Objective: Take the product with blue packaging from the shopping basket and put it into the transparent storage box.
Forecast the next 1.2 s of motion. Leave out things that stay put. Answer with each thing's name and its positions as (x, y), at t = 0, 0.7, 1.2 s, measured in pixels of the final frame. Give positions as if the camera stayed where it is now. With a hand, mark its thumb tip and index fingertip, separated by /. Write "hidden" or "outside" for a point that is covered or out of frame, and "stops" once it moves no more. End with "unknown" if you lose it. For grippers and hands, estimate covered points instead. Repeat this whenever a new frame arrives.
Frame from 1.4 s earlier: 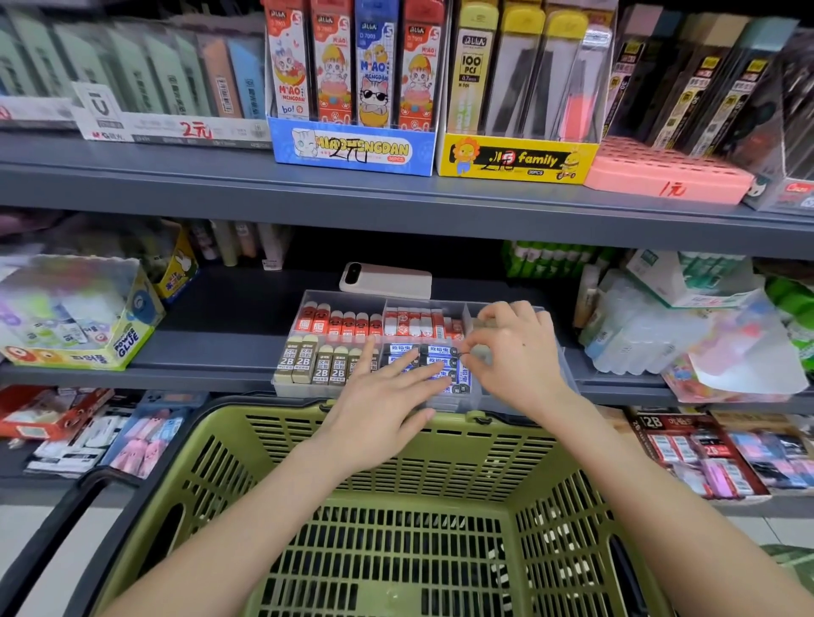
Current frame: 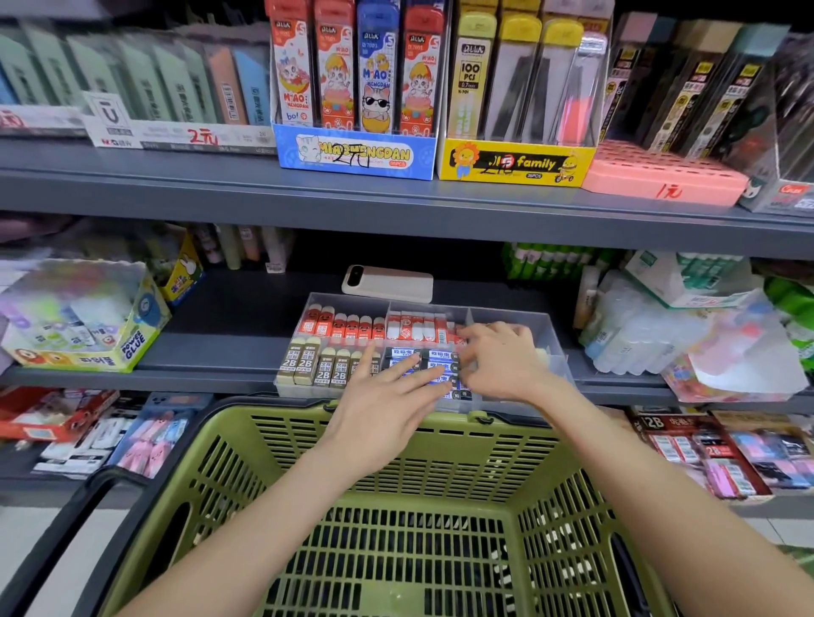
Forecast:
right hand: (456, 369)/(454, 370) (460, 360)/(466, 354) (456, 366)/(465, 358)

